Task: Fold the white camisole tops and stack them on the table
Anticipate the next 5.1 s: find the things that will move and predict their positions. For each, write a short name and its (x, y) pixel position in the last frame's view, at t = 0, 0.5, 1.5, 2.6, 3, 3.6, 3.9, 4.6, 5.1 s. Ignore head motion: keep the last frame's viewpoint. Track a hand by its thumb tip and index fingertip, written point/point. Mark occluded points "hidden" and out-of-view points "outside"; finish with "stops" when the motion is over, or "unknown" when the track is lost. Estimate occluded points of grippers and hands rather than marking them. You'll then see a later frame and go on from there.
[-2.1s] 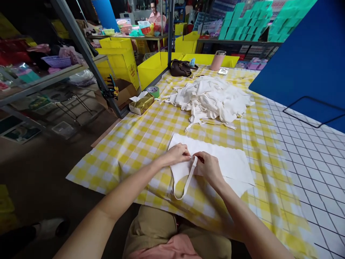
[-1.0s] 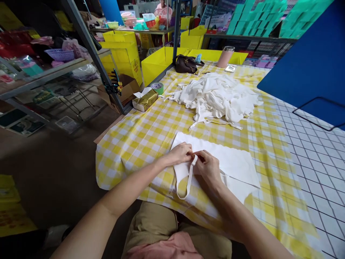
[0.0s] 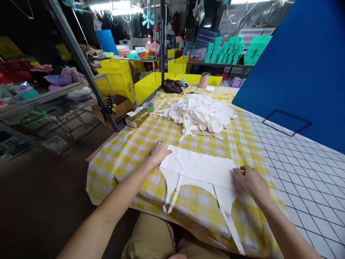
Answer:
white camisole top: (198, 170) (203, 170) (203, 191) (219, 220) (195, 189) (185, 186) (140, 177) (139, 154) (144, 155)
left hand: (170, 151)/(166, 147) (173, 145)/(172, 145) (153, 188)/(160, 188) (150, 162)/(151, 161) (166, 156)/(163, 157) (148, 153)/(147, 155) (107, 144)/(108, 145) (115, 136)/(116, 137) (133, 140)/(132, 134)
right hand: (234, 167)/(238, 170) (235, 163)/(239, 166) (252, 226)/(244, 221) unknown

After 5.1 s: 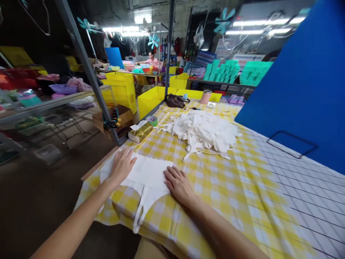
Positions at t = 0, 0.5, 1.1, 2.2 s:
white camisole top: (147, 174) (133, 171) stops
large blue divider board: (305, 97) (305, 97) (305, 97) outside
left hand: (135, 158)/(135, 150) (171, 188)/(177, 175) (186, 195)/(193, 184) unknown
right hand: (168, 180)/(164, 171) (217, 135)/(220, 130) (219, 131)/(216, 129) outside

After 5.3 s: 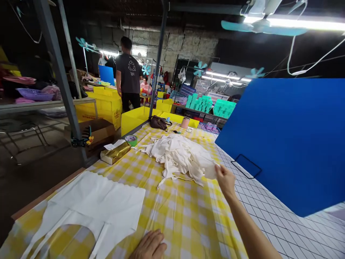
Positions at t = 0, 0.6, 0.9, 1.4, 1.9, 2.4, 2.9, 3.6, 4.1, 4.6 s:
white camisole top: (206, 164) outside outside outside outside outside outside outside outside outside
left hand: (160, 253)/(166, 248) outside/(190, 218) outside outside/(191, 249) (185, 223)/(180, 208) (183, 212)/(182, 196) (186, 234)/(183, 224) (174, 236)/(178, 240) (172, 231)/(177, 231) (175, 235)/(178, 238)
right hand: (216, 164)/(216, 173) outside outside outside outside outside outside (219, 247)/outside (220, 246)/outside (219, 246)/outside

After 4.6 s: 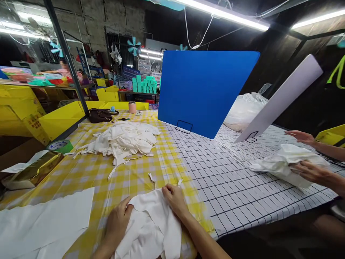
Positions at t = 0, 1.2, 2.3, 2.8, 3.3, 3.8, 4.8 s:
white camisole top: (151, 224) (129, 215) (134, 246) (140, 241) (144, 243) (169, 252) (166, 211)
left hand: (130, 203)/(136, 203) (77, 205)/(93, 186) outside/(89, 249) (126, 230)/(131, 219) (104, 246)/(102, 226) (126, 237)/(138, 202) (163, 231)/(159, 226)
right hand: (164, 188)/(167, 196) (171, 194)/(158, 187) (175, 214)/(173, 213) (165, 229)/(163, 225) (183, 202)/(183, 208) (153, 193)/(163, 198) (160, 165)/(162, 171)

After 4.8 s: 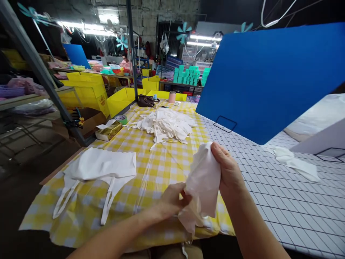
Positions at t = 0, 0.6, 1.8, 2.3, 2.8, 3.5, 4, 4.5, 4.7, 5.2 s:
white camisole top: (204, 183) (176, 187) (172, 190) (170, 193) (170, 194) (169, 192) (165, 226) (176, 191) (177, 189) (175, 180)
left hand: (195, 200)/(191, 196) (154, 164)/(151, 167) (146, 188)/(152, 185) (144, 194)/(145, 186) (134, 194)/(137, 195) (141, 171)/(137, 173) (101, 179)/(94, 177) (151, 162)/(146, 168) (150, 161)/(148, 166) (152, 160)/(153, 152)
right hand: (211, 142)/(209, 150) (196, 163)/(198, 166) (204, 195)/(197, 191) (201, 199)/(199, 202) (196, 178)/(194, 175) (193, 176)/(197, 179) unknown

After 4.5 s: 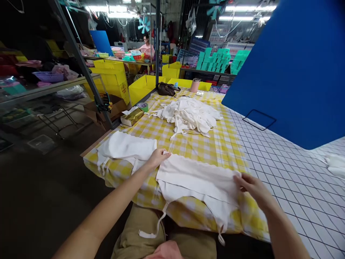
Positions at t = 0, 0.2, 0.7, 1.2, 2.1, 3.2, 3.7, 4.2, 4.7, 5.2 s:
white camisole top: (197, 183) (197, 181) (195, 173) (198, 173) (191, 169) (197, 173) (200, 175) (212, 178) (207, 177) (203, 175)
left hand: (173, 151)/(167, 156) (172, 150)/(169, 155) (172, 150)/(174, 142) (182, 166)/(182, 155) (223, 195)/(226, 183) (249, 250)/(265, 231) (294, 243)/(285, 254) (292, 240)/(273, 245) (247, 224)/(242, 219) (232, 216)/(241, 208)

